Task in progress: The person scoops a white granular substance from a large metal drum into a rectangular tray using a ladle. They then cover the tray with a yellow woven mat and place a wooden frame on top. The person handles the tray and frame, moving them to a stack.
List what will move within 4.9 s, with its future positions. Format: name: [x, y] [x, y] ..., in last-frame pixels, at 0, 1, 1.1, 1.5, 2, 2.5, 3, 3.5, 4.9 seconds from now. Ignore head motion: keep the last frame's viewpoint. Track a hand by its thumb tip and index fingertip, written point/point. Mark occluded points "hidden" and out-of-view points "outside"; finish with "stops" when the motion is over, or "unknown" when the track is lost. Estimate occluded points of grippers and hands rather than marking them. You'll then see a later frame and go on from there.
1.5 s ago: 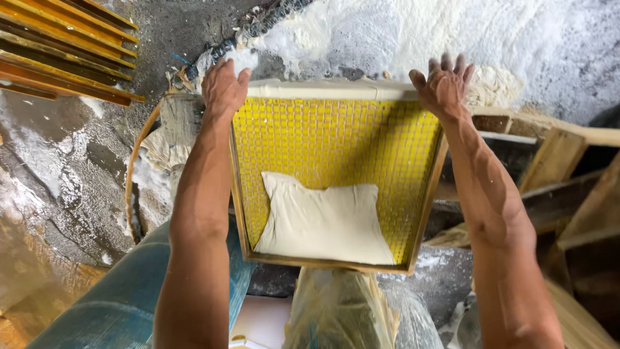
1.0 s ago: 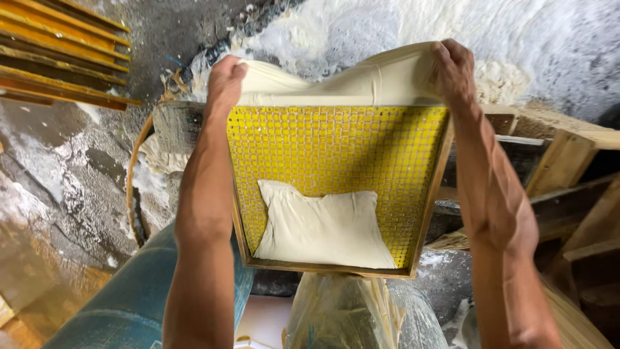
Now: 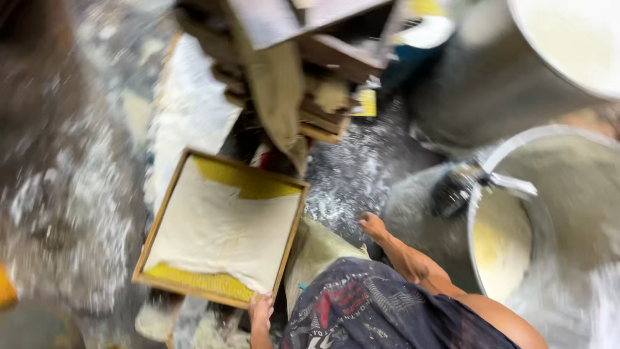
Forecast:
wooden lid with two battens: [291, 15] outside outside outside [324, 52] [303, 154] [238, 225] [221, 235] [214, 233]
long cream cheesecloth: [274, 87] [274, 87] [274, 87] [274, 87] [274, 87] [274, 87] [274, 87] [274, 87] outside
left hand: [268, 285]/[256, 282] [324, 158]/[314, 153] [328, 156]/[318, 151] [331, 95]/[335, 92] [271, 148]/[281, 140] [260, 264]/[263, 263] [221, 302]/[226, 300] [232, 278]/[219, 287] [283, 206]/[270, 210]
right hand: [355, 217]/[356, 213] outside outside [391, 73]/[382, 77] [459, 29]/[467, 17] [400, 146]/[397, 141] [278, 174]/[284, 175] [252, 187]/[251, 177] outside

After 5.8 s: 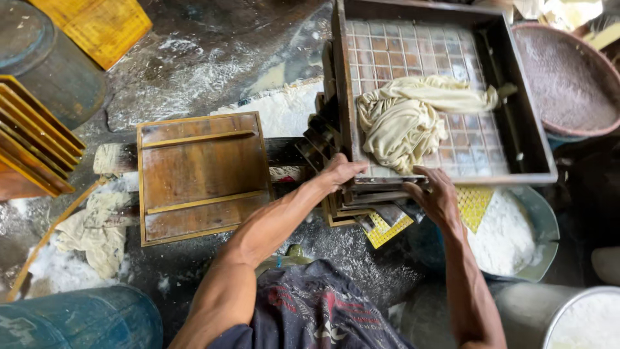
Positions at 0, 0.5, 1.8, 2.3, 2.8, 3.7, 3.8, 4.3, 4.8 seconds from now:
wooden tray with grid bottom: [436, 97] [316, 149] [184, 152] [185, 148] [194, 190] [200, 213] [201, 214] [203, 197] [199, 164]
long cream cheesecloth: [412, 116] [311, 164] [182, 186] [183, 172] [172, 196] [169, 210] [169, 212] [174, 199] [194, 177]
left hand: [367, 168]/[359, 176] [214, 181]/[224, 173] [138, 195]/[141, 210] [148, 212]/[145, 220] [145, 221]/[147, 230] [140, 228]/[145, 231] [140, 228]/[145, 231] [140, 230]/[134, 234] [178, 175]/[173, 164]
right hand: [407, 187]/[418, 169] [436, 244]/[425, 245] [261, 146]/[262, 163] [250, 169]/[259, 171] [265, 202]/[268, 208] [263, 212]/[279, 217] [263, 212]/[280, 217] [268, 211]/[269, 217] [271, 201]/[279, 198]

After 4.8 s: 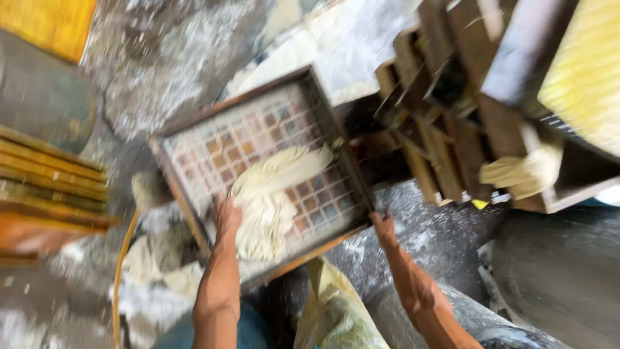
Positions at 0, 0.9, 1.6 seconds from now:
long cream cheesecloth: [268, 199] [290, 262] [563, 254]
left hand: [245, 198]/[232, 185] [273, 216]/[265, 208] [242, 227]/[243, 223]
right hand: [367, 201]/[374, 193] [307, 257]/[292, 258] unknown

